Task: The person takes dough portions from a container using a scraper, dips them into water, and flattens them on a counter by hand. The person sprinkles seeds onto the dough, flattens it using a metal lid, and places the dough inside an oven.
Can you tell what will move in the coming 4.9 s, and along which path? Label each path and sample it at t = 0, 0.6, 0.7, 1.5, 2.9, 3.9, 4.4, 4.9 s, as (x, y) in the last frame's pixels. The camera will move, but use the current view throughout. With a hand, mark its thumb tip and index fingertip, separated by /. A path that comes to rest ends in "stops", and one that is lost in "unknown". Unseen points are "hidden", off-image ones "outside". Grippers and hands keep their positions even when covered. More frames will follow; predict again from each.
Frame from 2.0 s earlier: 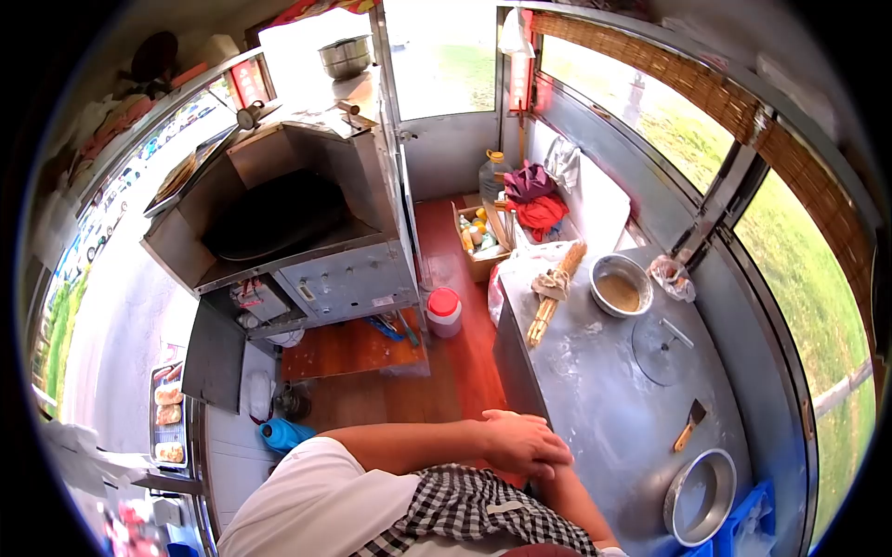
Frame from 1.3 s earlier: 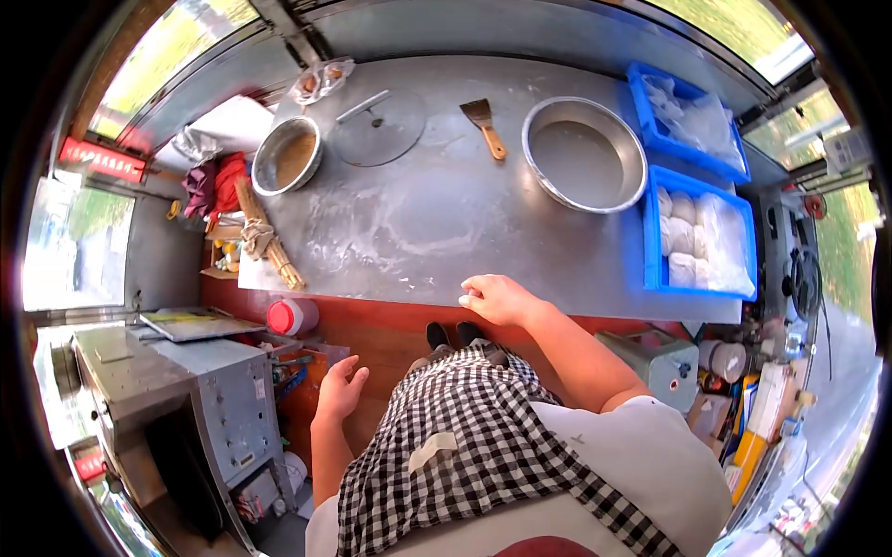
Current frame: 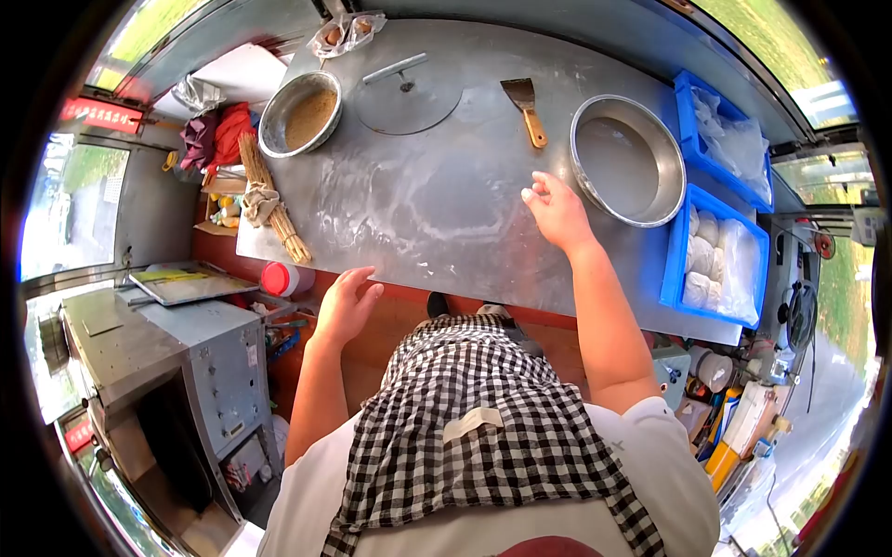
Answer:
metal scraper with wooden handle: (527, 110) (529, 106) (530, 106) (513, 160) (443, 159) (501, 185) (625, 221) (688, 204)
left hand: (377, 289)/(369, 270) (388, 273)/(380, 258) (387, 261)/(379, 245) (398, 203)/(397, 187) (377, 221)/(375, 205) (409, 201)/(409, 185) (504, 204)/(502, 186) (594, 212)/(591, 194)
right hand: (525, 194)/(535, 177) (520, 141)/(541, 126) (520, 141)/(542, 127) (526, 189)/(533, 183) (466, 168)/(461, 157) (518, 195)/(521, 183) (666, 231)/(653, 223) (718, 206)/(704, 205)

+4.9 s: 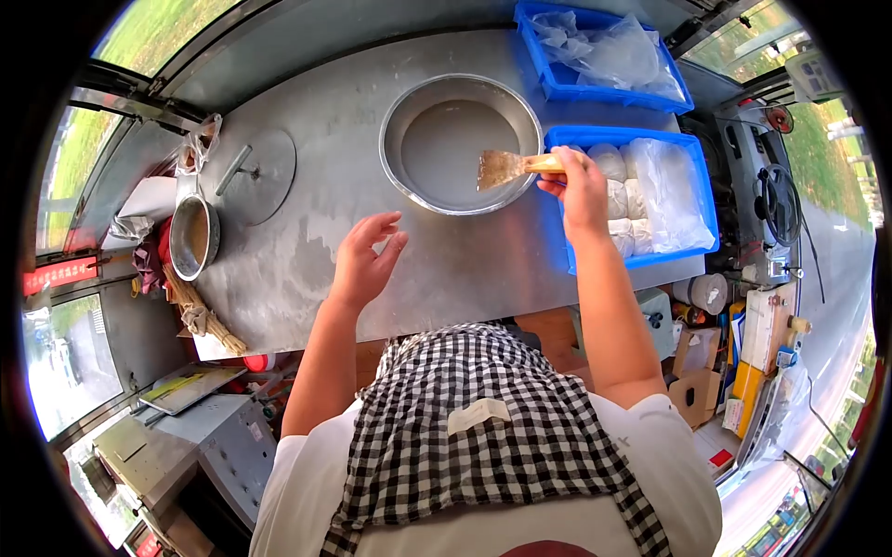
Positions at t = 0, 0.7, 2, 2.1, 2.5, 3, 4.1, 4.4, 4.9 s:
metal scraper with wooden handle: (520, 166) (573, 165) (641, 183) (650, 177) (632, 162) (615, 162) (605, 156) stops
left hand: (402, 236)/(397, 216) (462, 157)/(450, 141) (600, 202)/(601, 185) (605, 216)/(608, 194) (607, 226)/(597, 188) (602, 224)/(593, 185) (603, 218)/(601, 201) (603, 216)/(602, 204) (602, 215)/(601, 208)
right hand: (566, 146)/(551, 152) (621, 163)/(607, 166) (656, 179)/(656, 180) (664, 175)/(664, 173) (649, 171)/(647, 158) (626, 164)/(620, 153) (615, 157)/(612, 149) (617, 165)/(613, 156) (611, 162)/(607, 154)

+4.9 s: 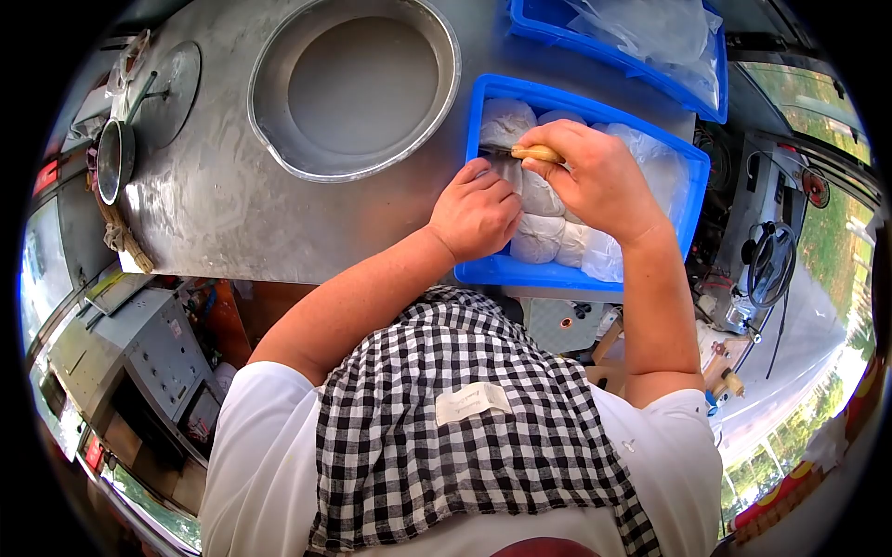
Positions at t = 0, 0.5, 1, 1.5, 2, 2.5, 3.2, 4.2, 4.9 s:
metal scraper with wooden handle: (514, 152) (510, 148) (529, 153) (587, 203) (588, 217) (568, 213) (556, 211) (546, 197) (561, 207)
left hand: (513, 214)/(514, 205) (514, 211)/(513, 207) (513, 207)/(517, 198) (516, 214)/(520, 207) (511, 207)/(509, 204) (510, 206)/(509, 207) (510, 208)/(508, 207) (510, 201)/(525, 182) (512, 213)/(516, 199)
right hand: (532, 161)/(531, 146) (519, 158)/(519, 142) (541, 150)/(544, 136) (616, 202)/(622, 201) (610, 214)/(624, 214) (585, 206)/(599, 209) (563, 202)/(582, 205) (554, 184)/(561, 185) (573, 196)/(581, 198)

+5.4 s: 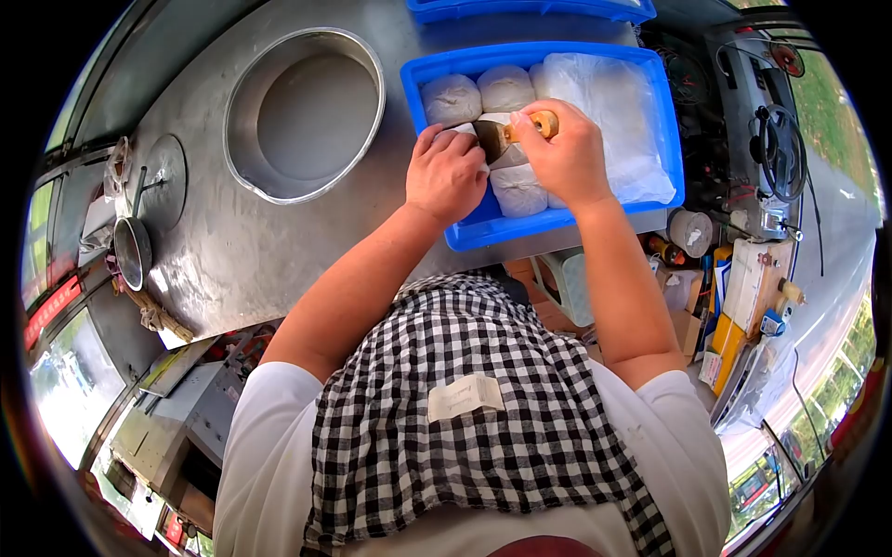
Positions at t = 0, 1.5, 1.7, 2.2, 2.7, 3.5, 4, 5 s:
metal scraper with wooden handle: (509, 134) (527, 145) (505, 150) (517, 125) (367, 101) (344, 73) (334, 84) (282, 142)
white dough portion: (463, 141) (466, 144) (462, 141) (449, 113) (312, 130) (294, 117) (308, 109) (221, 241)
left hand: (480, 172)/(479, 157) (475, 167)/(476, 159) (475, 165)/(478, 157) (451, 139)/(421, 90) (268, 118)/(300, 99) (299, 126)/(269, 105) (289, 101)/(280, 104) (223, 229)/(204, 224)
right hand: (516, 117)/(529, 118) (553, 130)/(551, 135) (526, 137)/(524, 142) (563, 119)/(552, 116) (373, 100)/(383, 80) (322, 51)/(339, 50) (316, 60)/(333, 67) (252, 130)/(264, 127)

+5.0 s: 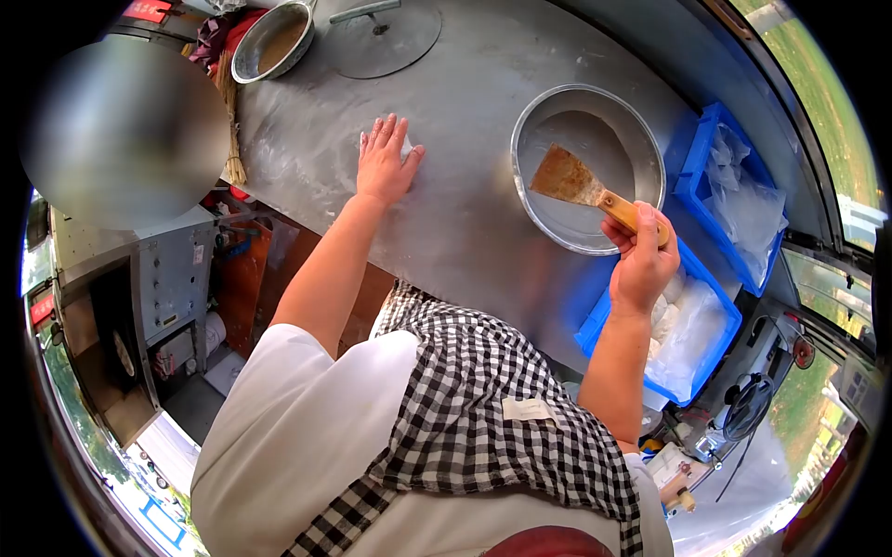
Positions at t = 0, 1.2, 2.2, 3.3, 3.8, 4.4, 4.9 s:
metal scraper with wooden handle: (596, 195) (497, 167) (478, 164) stops
white dough portion: (397, 150) (412, 158) (398, 166) (410, 172) stops
left hand: (420, 148)/(400, 119) (426, 179)/(423, 136) (353, 185)/(365, 155) (309, 154)/(304, 135) stops
right hand: (648, 207)/(636, 202) (489, 199)/(505, 180) (362, 167)/(385, 125) (394, 135)/(382, 144) (574, 106)/(557, 105) (575, 127)/(580, 136) (418, 131)/(404, 140)

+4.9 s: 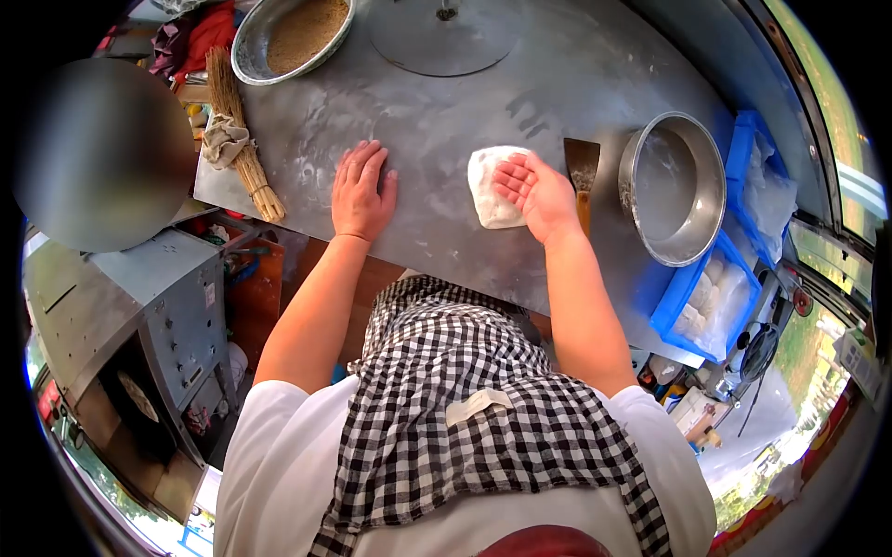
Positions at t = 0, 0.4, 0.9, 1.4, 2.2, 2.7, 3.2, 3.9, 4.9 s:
left hand: (389, 170)/(384, 149) (384, 175)/(377, 152) (356, 157)/(343, 135) (353, 157)/(341, 135) (359, 153)/(350, 133) (359, 151)/(350, 132) (519, 183)/(527, 150) (539, 210)/(556, 172) (494, 243)/(497, 189)
right hand: (530, 151)/(508, 158) (531, 148)/(514, 153) (346, 5)/(329, 25) outside/(293, 15) (511, 158)/(489, 172) (538, 156)/(512, 160) (593, 191)/(566, 191) (611, 243)/(588, 241) (563, 189)/(540, 192)

